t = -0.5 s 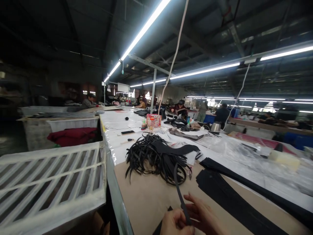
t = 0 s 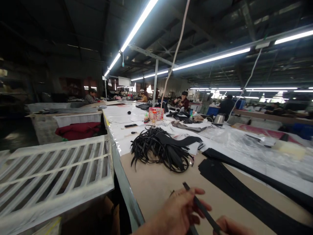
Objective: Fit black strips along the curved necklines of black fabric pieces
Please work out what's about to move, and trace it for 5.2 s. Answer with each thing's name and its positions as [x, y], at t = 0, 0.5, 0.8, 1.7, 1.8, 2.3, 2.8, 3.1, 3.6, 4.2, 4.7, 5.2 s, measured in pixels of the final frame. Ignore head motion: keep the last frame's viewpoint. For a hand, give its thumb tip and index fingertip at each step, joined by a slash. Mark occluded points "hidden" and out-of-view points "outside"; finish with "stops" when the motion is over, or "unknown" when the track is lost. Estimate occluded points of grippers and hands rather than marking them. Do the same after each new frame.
narrow black strip: [208, 217] outside outside outside outside outside outside outside outside outside outside outside
left hand: [190, 187]/[200, 191] [200, 220]/[208, 219] [191, 215]/outside unknown

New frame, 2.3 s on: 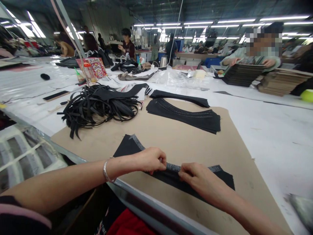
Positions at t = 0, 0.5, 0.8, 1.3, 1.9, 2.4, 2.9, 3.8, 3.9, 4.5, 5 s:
narrow black strip: [172, 173] [168, 168] [168, 167] [168, 167] [168, 167] [168, 167] [168, 169] [174, 169] stops
left hand: [162, 169]/[164, 171] [160, 163]/[162, 164] [159, 161]/[161, 163] [160, 161]/[162, 163] [160, 160]/[162, 163] [160, 160]/[161, 163] [159, 160]/[161, 164] [165, 172]/[173, 174] [164, 174]/[174, 174] [164, 176]/[179, 172] [167, 176]/[181, 173]
right hand: [182, 174]/[185, 183] [179, 167]/[180, 174] [178, 167]/[179, 173] [179, 166]/[180, 173] [179, 166]/[179, 173] [178, 166]/[179, 173] [177, 167]/[180, 172] [179, 168]/[181, 167] [180, 168]/[185, 168] [201, 174]/[203, 176] [200, 172]/[203, 176]

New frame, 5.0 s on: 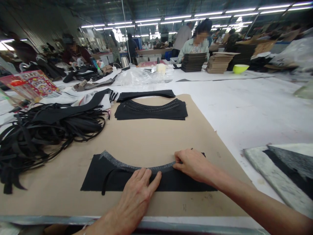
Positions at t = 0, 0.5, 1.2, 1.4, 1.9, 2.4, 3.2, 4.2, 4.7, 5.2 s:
narrow black strip: [155, 173] [153, 173] [149, 173] [149, 172] [149, 173] [149, 173] [154, 175] [147, 175] [146, 176] [136, 176]
left hand: [148, 183]/[161, 173] [159, 182]/[170, 170] [157, 184]/[172, 170] [156, 184]/[173, 169] [157, 185]/[173, 170] [157, 186]/[173, 170] [163, 188]/[168, 168] [126, 169]/[125, 169] [125, 168]/[125, 166] [113, 163]/[113, 161]
right hand: [178, 164]/[181, 166] [177, 164]/[183, 162] [192, 157]/[194, 159] [193, 158]/[194, 159] [193, 158]/[194, 159] [193, 156]/[195, 156] [190, 151]/[193, 153] [158, 178]/[146, 177] [157, 178]/[144, 177] [144, 181]/[128, 174]

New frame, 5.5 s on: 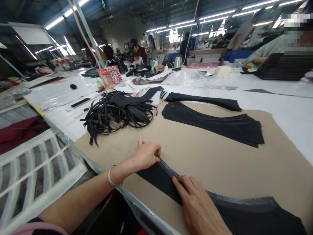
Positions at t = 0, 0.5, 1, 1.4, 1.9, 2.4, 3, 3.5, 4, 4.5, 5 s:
narrow black strip: [179, 185] [179, 183] [174, 178] [174, 178] [171, 176] [170, 177] [170, 176] [169, 174] [167, 173] [166, 171] [166, 171]
left hand: [159, 160]/[159, 157] [159, 160]/[159, 155] [151, 151]/[153, 149] [153, 152]/[153, 149] [151, 151]/[150, 151] [145, 154]/[151, 153] [147, 146]/[153, 144] [149, 149]/[153, 149] [149, 146]/[152, 152] [141, 140]/[148, 147] [139, 144]/[148, 147]
right hand: [188, 196]/[172, 179] [179, 187]/[165, 170] [172, 182]/[160, 166] [171, 182]/[160, 166] [171, 183]/[160, 166] [170, 181]/[160, 166] [163, 165]/[160, 157] [158, 156]/[157, 155] [159, 159]/[153, 156] [159, 162]/[152, 154] [159, 161]/[151, 154]

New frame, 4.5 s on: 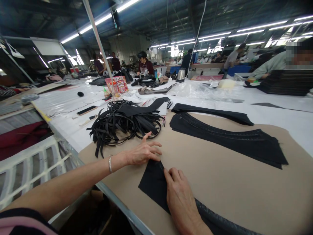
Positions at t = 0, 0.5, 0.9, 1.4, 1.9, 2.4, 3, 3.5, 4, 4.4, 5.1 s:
narrow black strip: [182, 195] [181, 194] [180, 195] [183, 203] [179, 219] [177, 224] [178, 224] [178, 218] [176, 201] [175, 199] [172, 198]
black fabric piece with grey-edged neckline: [174, 203] [174, 203] [172, 205] [174, 214] outside outside outside [166, 234] [166, 212] [165, 210] [164, 208]
left hand: [151, 154]/[159, 163] [150, 159]/[159, 163] [149, 161]/[154, 159] [154, 174]/[156, 159] [153, 181]/[153, 177] [146, 183]/[151, 183] [147, 187]/[151, 185] [149, 179]/[151, 176] [148, 168]/[151, 156] [148, 175]/[157, 173] [147, 177]/[156, 172]
right hand: [172, 182]/[163, 172] [173, 180]/[162, 171] [165, 176]/[162, 168] [167, 183]/[162, 170] [159, 179]/[159, 179] [158, 178]/[155, 181] [159, 178]/[159, 185] [157, 188]/[157, 172] [163, 179]/[158, 174] [163, 177]/[158, 168] [166, 175]/[159, 168]

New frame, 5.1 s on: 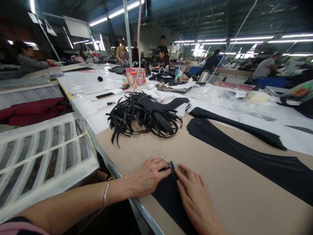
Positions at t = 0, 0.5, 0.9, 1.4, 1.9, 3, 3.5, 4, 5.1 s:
narrow black strip: [188, 206] [188, 205] [187, 206] [187, 204] [186, 203] [195, 208] [213, 228] [216, 228] outside
black fabric piece with grey-edged neckline: [180, 213] [180, 213] [180, 213] [178, 212] [177, 211] [187, 217] outside outside outside
left hand: [162, 176]/[172, 173] [162, 176]/[172, 173] [162, 176]/[172, 173] [162, 176]/[172, 172] [161, 177]/[169, 174] [162, 179]/[170, 175] [176, 178]/[186, 181] [173, 178]/[184, 187] [179, 191]/[189, 197]
right hand: [182, 180]/[174, 170] [179, 182]/[171, 171] [182, 184]/[172, 170] [184, 184]/[171, 169] [182, 181]/[169, 171] [177, 173]/[171, 163] [187, 194]/[183, 184] [192, 196]/[188, 194] [206, 211]/[198, 213]

